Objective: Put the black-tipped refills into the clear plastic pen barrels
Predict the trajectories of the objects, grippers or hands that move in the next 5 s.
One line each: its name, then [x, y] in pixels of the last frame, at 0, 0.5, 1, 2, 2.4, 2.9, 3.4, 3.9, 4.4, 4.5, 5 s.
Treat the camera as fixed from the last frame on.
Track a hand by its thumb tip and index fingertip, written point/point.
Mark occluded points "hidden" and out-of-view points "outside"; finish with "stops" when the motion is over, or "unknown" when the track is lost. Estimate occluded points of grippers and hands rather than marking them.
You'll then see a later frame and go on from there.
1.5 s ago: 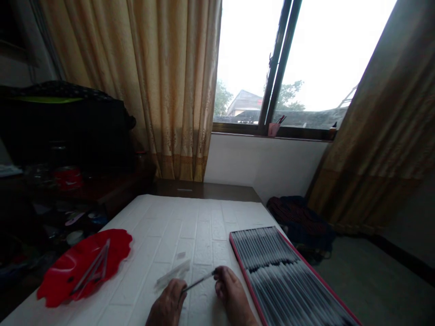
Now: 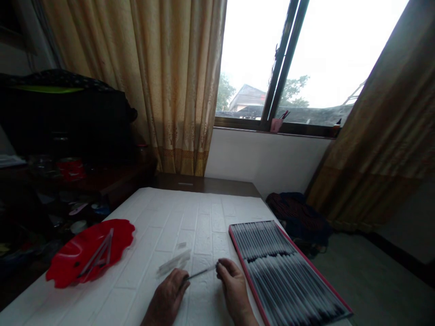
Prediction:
clear plastic pen barrel: [200, 273] [201, 273] [201, 273] [201, 272] [201, 272] [201, 274] [201, 273] [202, 271] [201, 255] [201, 254] [205, 249]
small black pen tip cap: hidden hidden hidden hidden hidden hidden hidden hidden [220, 251] [219, 248] [221, 240]
left hand: [188, 284]/[190, 278] [189, 286]/[190, 273] [189, 285]/[190, 274] [187, 283]/[190, 276] [188, 285]/[189, 276] [188, 286]/[190, 277] [189, 285]/[190, 277] [188, 281]/[189, 280] [190, 263]/[190, 263] [191, 261]/[191, 261] [194, 257]/[193, 255]
right hand: [218, 264]/[218, 261] [220, 265]/[219, 260] [219, 265]/[219, 261] [220, 266]/[221, 261] [220, 266]/[220, 261] [219, 266]/[220, 261] [218, 265]/[218, 261] [220, 264]/[220, 260] [220, 256]/[218, 253] [221, 252]/[218, 250] [224, 248]/[221, 241]

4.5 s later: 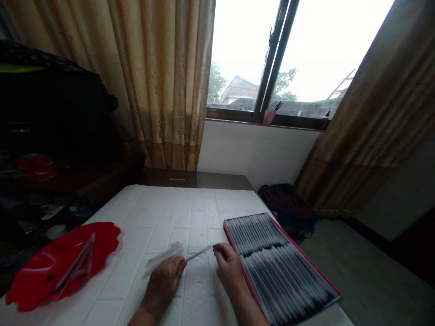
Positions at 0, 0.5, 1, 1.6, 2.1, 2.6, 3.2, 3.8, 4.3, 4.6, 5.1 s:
clear plastic pen barrel: [196, 254] [200, 247] [200, 251] [193, 240] [191, 240] [197, 258] [204, 262] [205, 263] [205, 265] [209, 263] [211, 260]
black ink refill: hidden hidden [210, 248] [221, 239] [219, 247] [210, 249] stops
small black pen tip cap: [214, 246] [217, 237] stops
left hand: [186, 264]/[185, 262] [188, 258]/[187, 255] [188, 259]/[188, 255] [183, 254]/[182, 249] [182, 254]/[182, 248] [194, 266]/[195, 262] [194, 265]/[194, 266] [197, 272]/[195, 280] [198, 272]/[196, 282] [190, 278]/[189, 292] [164, 267]/[166, 258]
right hand: [216, 251]/[214, 249] [220, 245]/[216, 238] [220, 244]/[217, 245] [235, 249]/[234, 248] [228, 259]/[225, 258] [218, 261]/[216, 260] [222, 246]/[215, 255] [217, 240]/[210, 250] [217, 239]/[210, 249] [220, 237]/[213, 248] [208, 242]/[209, 253]

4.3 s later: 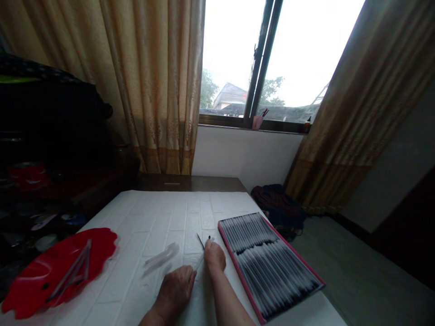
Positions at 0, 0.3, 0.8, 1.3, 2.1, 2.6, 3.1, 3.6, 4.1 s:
clear plastic pen barrel: hidden hidden hidden hidden hidden [243, 253] [189, 281] [190, 269] [192, 267]
left hand: [193, 270]/[192, 281] [185, 277]/[185, 291] [161, 268]/[162, 260] [157, 267]/[159, 261] [157, 267]/[160, 264] [157, 266]/[160, 264] [178, 286]/[183, 271] [174, 278]/[176, 270] [174, 279]/[176, 271]
right hand: [211, 239]/[205, 249] [214, 237]/[208, 248] [203, 242]/[204, 253] [224, 249]/[220, 249] [250, 273]/[247, 274] [247, 263]/[245, 264] [197, 287]/[191, 283] [214, 256]/[210, 270] [209, 259]/[209, 266]

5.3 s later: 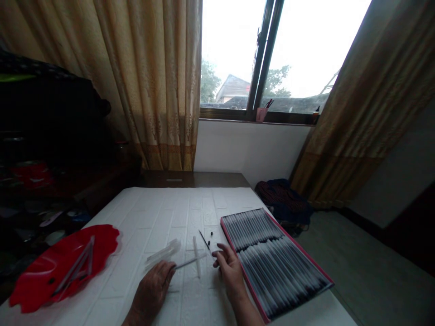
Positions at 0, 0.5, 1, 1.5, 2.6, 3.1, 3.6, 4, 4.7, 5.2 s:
clear plastic pen barrel: [190, 262] [182, 255] [182, 259] [178, 250] [197, 271] [205, 248] [208, 252] [205, 257] stops
black ink refill: hidden [205, 253] [207, 253] [215, 242] [215, 238] stops
small black pen tip cap: [209, 244] [197, 239] stops
left hand: [174, 275]/[176, 266] [166, 267]/[167, 259] [168, 269]/[169, 260] [161, 263]/[163, 257] [183, 281]/[184, 278] [178, 262]/[177, 272] [166, 260]/[167, 250] [161, 259]/[164, 256] [164, 260]/[167, 258] [179, 274]/[180, 258]
right hand: [215, 251]/[215, 245] [224, 246]/[224, 247] [218, 248]/[217, 247] [219, 249]/[219, 242] [209, 253]/[208, 256] [214, 249]/[211, 247] [212, 258]/[205, 248] [216, 264]/[208, 257] [268, 284]/[263, 283] [220, 283]/[215, 285]

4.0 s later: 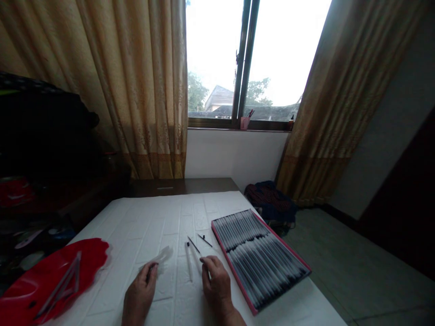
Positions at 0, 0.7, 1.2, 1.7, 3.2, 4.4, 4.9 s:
clear plastic pen barrel: hidden hidden [193, 279] [189, 272] [188, 272] [189, 274] [190, 269]
left hand: [153, 268]/[156, 265] [156, 268]/[159, 267] [171, 279]/[172, 264] [176, 281]/[178, 275] [176, 283]/[178, 276] [179, 280]/[177, 285] [177, 277]/[178, 286]
right hand: [208, 266]/[200, 260] [255, 280]/[251, 279] [211, 283]/[206, 285] [207, 258]/[203, 272] [202, 264]/[201, 264] [205, 264]/[204, 262] [208, 259]/[208, 258]

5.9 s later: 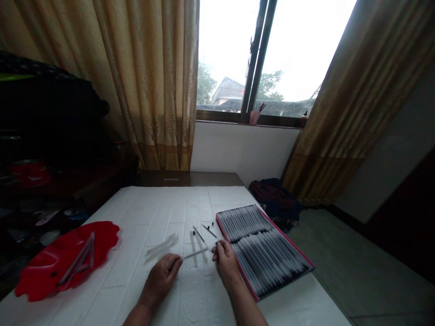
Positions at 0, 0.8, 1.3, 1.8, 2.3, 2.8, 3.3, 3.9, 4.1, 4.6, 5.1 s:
clear plastic pen barrel: [193, 254] [179, 242] [194, 258] [204, 246] [213, 241] [215, 249] [219, 244] stops
black ink refill: [207, 249] [219, 232] stops
clear pen with black tip: hidden hidden hidden hidden hidden hidden hidden hidden [233, 256] [200, 280] [200, 274]
left hand: [180, 259]/[180, 260] [165, 251]/[166, 248] [183, 265]/[184, 258] [185, 266]/[183, 272] [173, 256]/[174, 248] [163, 253]/[168, 243] [164, 255]/[170, 245] [173, 259]/[180, 251] [176, 261]/[184, 252] [192, 288]/[192, 284] [188, 281]/[189, 282]
right hand: [216, 241]/[215, 245] [222, 238]/[223, 239] [210, 242]/[205, 247] [216, 224]/[210, 232] [228, 223]/[226, 225] [222, 233]/[219, 230] [265, 268]/[262, 264] [269, 270]/[267, 271] [249, 270]/[244, 272] [210, 274]/[209, 271] [214, 267]/[209, 267]

